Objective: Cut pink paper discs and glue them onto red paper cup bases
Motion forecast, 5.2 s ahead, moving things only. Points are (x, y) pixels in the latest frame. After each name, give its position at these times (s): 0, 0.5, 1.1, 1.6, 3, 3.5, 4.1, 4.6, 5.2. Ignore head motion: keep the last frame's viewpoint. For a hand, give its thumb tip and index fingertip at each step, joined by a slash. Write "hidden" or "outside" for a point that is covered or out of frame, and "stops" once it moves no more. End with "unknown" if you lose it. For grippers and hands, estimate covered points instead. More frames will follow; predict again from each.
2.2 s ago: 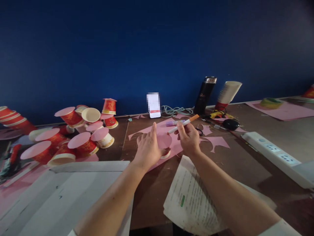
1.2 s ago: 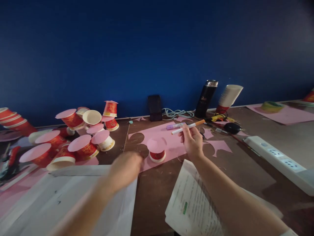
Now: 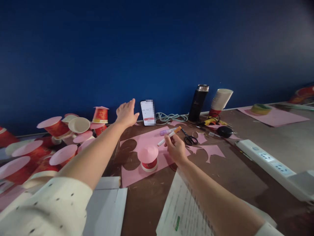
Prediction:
white marker with orange end: (169, 136) (171, 137) (171, 137) (173, 137) (159, 184) (162, 165) (183, 134) (178, 136) (162, 160)
left hand: (138, 112)/(134, 100) (141, 158)/(130, 133) (149, 169)/(137, 138) (150, 168)/(139, 139) (142, 165)/(148, 153) (146, 165)/(146, 161) (128, 154)/(127, 151) (141, 157)/(128, 135) (152, 168)/(141, 140)
right hand: (166, 135)/(167, 142) (167, 135)/(167, 141) (166, 136)/(166, 141) (168, 135)/(168, 141) (150, 177)/(144, 188) (147, 168)/(143, 161) (178, 131)/(172, 137) (173, 134)/(169, 140) (155, 174)/(154, 174)

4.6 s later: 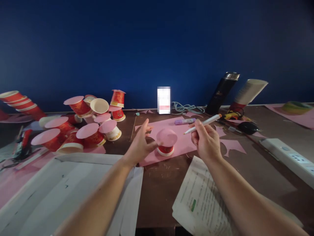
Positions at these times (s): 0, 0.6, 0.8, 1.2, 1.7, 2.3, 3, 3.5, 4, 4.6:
white marker with orange end: (203, 124) (183, 146) (185, 153) (186, 153) (186, 151) (187, 149) (186, 142) (184, 134) (184, 131) (180, 129)
left hand: (160, 142)/(147, 119) (169, 154)/(158, 126) (170, 152)/(160, 128) (169, 151)/(161, 129) (169, 151)/(165, 132) (170, 152)/(166, 139) (172, 153)/(168, 140) (171, 153)/(167, 140) stops
right hand: (197, 121)/(191, 127) (176, 158)/(173, 158) (179, 162)/(174, 160) (182, 161)/(174, 158) (179, 160)/(171, 157) (180, 156)/(175, 154) (181, 148)/(178, 149) (178, 141)/(178, 143) (176, 138)/(177, 141) (172, 137)/(173, 140)

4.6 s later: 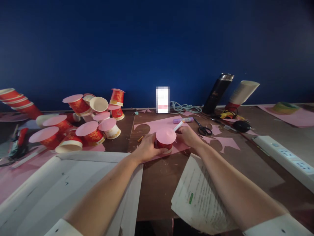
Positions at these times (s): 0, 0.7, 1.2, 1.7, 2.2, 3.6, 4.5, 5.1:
white marker with orange end: (178, 127) (177, 125) (177, 125) (174, 125) (165, 124) (195, 140) (202, 138) (203, 140)
left hand: (169, 150)/(164, 137) (170, 150)/(164, 137) (169, 150)/(163, 137) (169, 150)/(163, 136) (169, 150)/(163, 134) (169, 150)/(161, 135) (168, 149)/(162, 135) (158, 135)/(163, 129)
right hand: (171, 134)/(172, 138) (171, 134)/(170, 137) (169, 135)/(171, 137) (169, 134)/(172, 135) (165, 133)/(165, 133) (185, 142)/(182, 142) (190, 138)/(188, 138) (191, 141)/(187, 139)

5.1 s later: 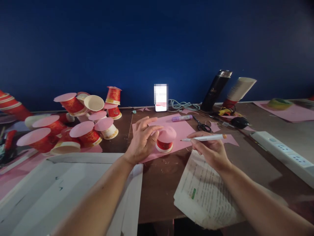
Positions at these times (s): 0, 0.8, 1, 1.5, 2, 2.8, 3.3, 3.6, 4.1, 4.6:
white marker with orange end: (204, 138) (168, 166) (159, 165) (156, 161) (164, 168) (174, 171) (178, 171) (196, 162) (190, 126) (185, 128)
red cup with pink disc: (165, 139) (165, 138) (165, 139) (165, 138) (165, 138) (165, 139) (165, 139) (165, 138) (165, 140) (162, 132)
left hand: (158, 134)/(163, 127) (162, 137)/(165, 135) (162, 137)/(164, 135) (162, 138)/(164, 136) (162, 137)/(164, 136) (162, 137)/(164, 136) (162, 137)/(164, 136) (163, 137)/(164, 135) (163, 150)/(149, 119) (161, 143)/(151, 121)
right hand: (193, 139)/(188, 137) (166, 167)/(156, 158) (161, 162)/(154, 155) (159, 157)/(157, 153) (167, 169)/(159, 160) (181, 176)/(165, 159) (179, 173)/(168, 158) (187, 162)/(178, 149) (184, 121)/(185, 116) (180, 126)/(179, 121)

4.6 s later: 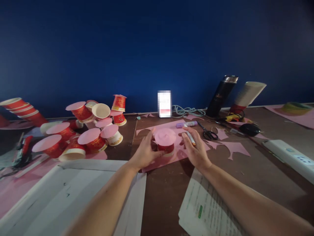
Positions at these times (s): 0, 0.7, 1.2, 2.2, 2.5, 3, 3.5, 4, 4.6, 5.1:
white marker with orange end: (189, 136) (188, 138) (188, 139) (182, 144) (182, 144) (182, 145) (183, 143) (184, 141) (183, 142) (185, 140)
red cup with pink disc: (165, 141) (140, 129) stops
orange marker cap: hidden (143, 145) (142, 146) (161, 145) (162, 146) (162, 147) (159, 147) (156, 144) (157, 147) (160, 147)
left hand: (165, 151)/(155, 128) (144, 135)/(132, 123) (145, 144)/(143, 145) (162, 147)/(163, 147) (163, 148)/(164, 148) (164, 149)/(165, 148) (160, 148)/(161, 147) (155, 147)/(158, 144) (155, 143)/(158, 142) (159, 143)/(160, 139)
right hand: (184, 135)/(183, 129) (181, 138)/(180, 131) (182, 136)/(179, 130) (180, 141)/(172, 142) (178, 142)/(171, 142) (178, 142)/(171, 142) (181, 140)/(173, 141) (180, 141)/(175, 139) (178, 142)/(173, 136) (181, 141)/(176, 133)

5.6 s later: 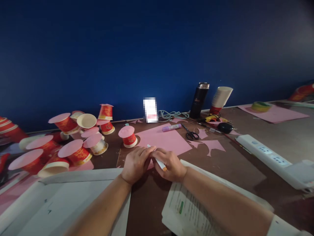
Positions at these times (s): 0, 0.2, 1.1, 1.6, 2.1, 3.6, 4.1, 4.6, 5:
white marker with orange end: (158, 160) (157, 155) (158, 158) (158, 159) (159, 160) (154, 155) (168, 137) (166, 140) (167, 138)
stack of white and red paper cups: (221, 100) (221, 100) (219, 100) (222, 101) (199, 124) (198, 127) stops
red paper cup: hidden hidden hidden hidden hidden (150, 139) (150, 139) (153, 136) (143, 134)
left hand: (151, 155)/(155, 147) (149, 153)/(152, 149) (154, 155)/(157, 149) (154, 156)/(157, 151) (153, 157)/(157, 152) (147, 151)/(152, 140) (137, 142)/(135, 131) (142, 142)/(144, 143) (140, 141)/(139, 141)
right hand: (155, 162)/(147, 158) (169, 149)/(160, 143) (223, 92)/(222, 93) (220, 106)/(221, 106) (201, 131)/(201, 132) (158, 147)/(156, 149) (166, 136)/(163, 141) (166, 138)/(162, 141) (166, 138)/(164, 133)

